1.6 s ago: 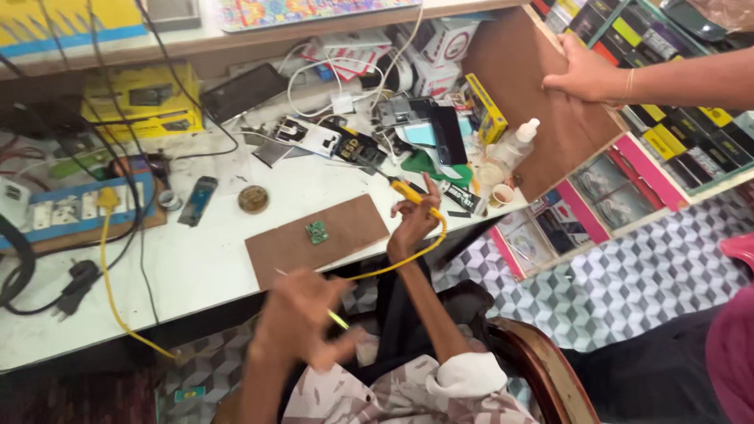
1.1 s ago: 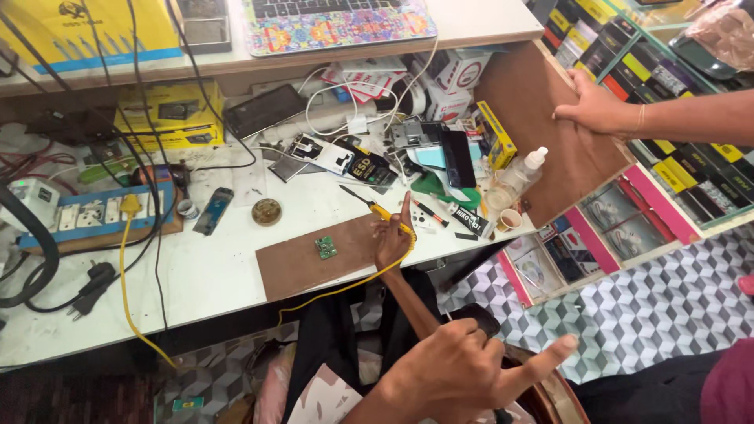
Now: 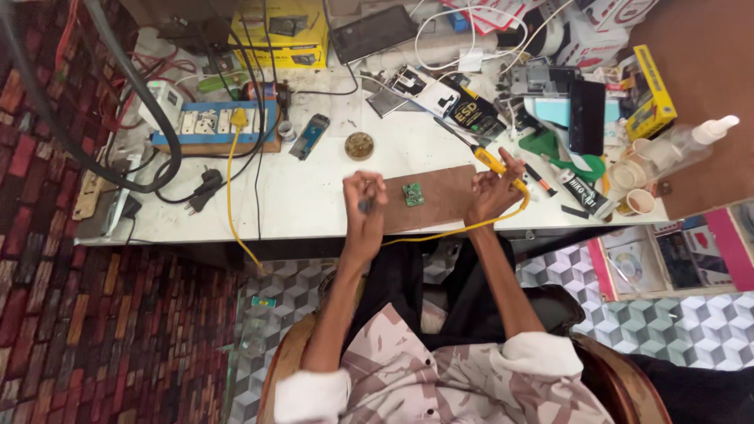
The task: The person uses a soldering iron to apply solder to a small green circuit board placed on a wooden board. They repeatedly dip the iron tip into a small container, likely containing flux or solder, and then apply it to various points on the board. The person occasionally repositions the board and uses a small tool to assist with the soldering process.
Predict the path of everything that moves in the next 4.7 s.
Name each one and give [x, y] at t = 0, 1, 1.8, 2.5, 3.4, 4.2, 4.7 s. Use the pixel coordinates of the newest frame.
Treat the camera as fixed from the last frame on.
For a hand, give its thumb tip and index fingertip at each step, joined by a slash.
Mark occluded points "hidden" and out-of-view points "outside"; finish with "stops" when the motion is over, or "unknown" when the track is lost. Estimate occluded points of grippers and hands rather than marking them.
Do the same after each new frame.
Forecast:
yellow soldering iron: [487, 159] [466, 168] stops
small black and green screwdriver: [366, 203] [378, 174] [401, 170] [379, 165] [401, 158] [377, 156] [374, 172]
left hand: [380, 191]/[375, 187] [384, 172]/[388, 182] [399, 167]/[409, 181] [382, 156]/[394, 158] [393, 153]/[404, 160] [372, 150]/[384, 157] [369, 164]/[380, 171]
right hand: [524, 168]/[500, 152] [494, 173]/[476, 166] [504, 174]/[477, 169] [501, 178]/[475, 172] [510, 175]/[481, 169] stops

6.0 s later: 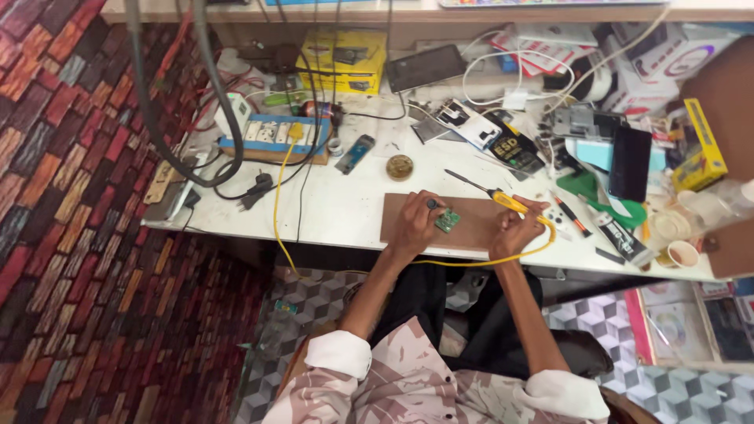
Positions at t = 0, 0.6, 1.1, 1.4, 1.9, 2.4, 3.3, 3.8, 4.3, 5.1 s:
yellow soldering iron: [505, 200] [467, 175] [448, 167] [447, 165] [445, 168] [449, 170] [447, 171] [480, 166] [535, 227] [549, 223]
small black and green screwdriver: [437, 207] [434, 205] [424, 192] [422, 191] [423, 193] [426, 193] [424, 192] [424, 194] [426, 201] [433, 185]
left hand: [442, 207]/[439, 205] [441, 205]/[440, 205] [431, 195]/[433, 199] [428, 192]/[431, 196] [429, 192]/[431, 197] [433, 193]/[434, 198] [432, 196]/[433, 200] [433, 198]/[433, 201] [432, 205]/[432, 205] [425, 195]/[431, 185]
right hand: [545, 203]/[514, 201] [491, 164]/[472, 169] [471, 162]/[455, 166] [467, 160]/[449, 163] [465, 162]/[448, 165] [466, 164]/[450, 167] [463, 165]/[447, 167] [508, 169]/[489, 165] [585, 238]/[549, 231] [556, 234]/[545, 224]

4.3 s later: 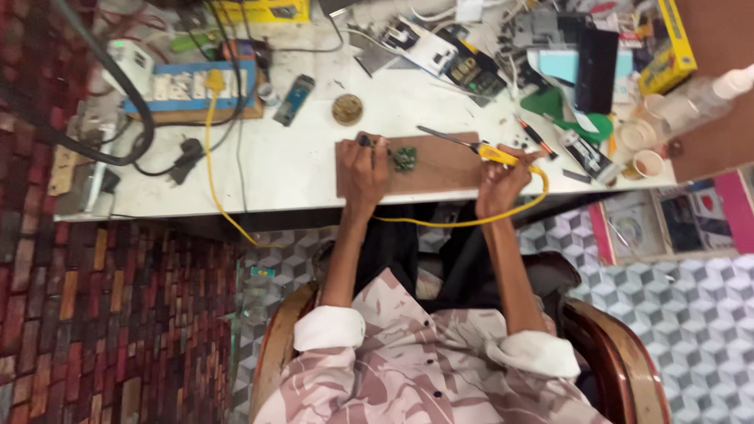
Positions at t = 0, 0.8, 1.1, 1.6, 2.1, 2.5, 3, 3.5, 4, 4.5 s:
yellow soldering iron: [491, 153] [504, 148] [501, 148] [542, 144] [547, 148] [526, 143] [513, 132] [509, 129] [513, 129] [521, 130]
small green circuit board: [404, 159] [404, 146] [394, 155] [413, 140] [410, 142] [425, 149] [425, 149] [425, 149] [430, 151] [429, 159]
small black and green screwdriver: [372, 144] [378, 123] [376, 132] [396, 126] [396, 149] [389, 155] [341, 146] stops
left hand: [381, 146]/[381, 146] [372, 135]/[377, 123] [374, 131]/[379, 130] [386, 137]/[387, 134] [391, 162]/[394, 150] [375, 170]/[392, 152] [329, 169]/[343, 160] [388, 179]/[395, 157] [429, 164]/[427, 134] [423, 176]/[430, 139]
right hand: [540, 158]/[506, 155] [512, 159]/[501, 149] [541, 153]/[504, 152] [586, 152]/[545, 148] [596, 156]/[555, 157] [574, 143]/[538, 148] [560, 132]/[522, 135] [562, 123]/[523, 125] [562, 134]/[524, 133] [561, 137]/[528, 132]

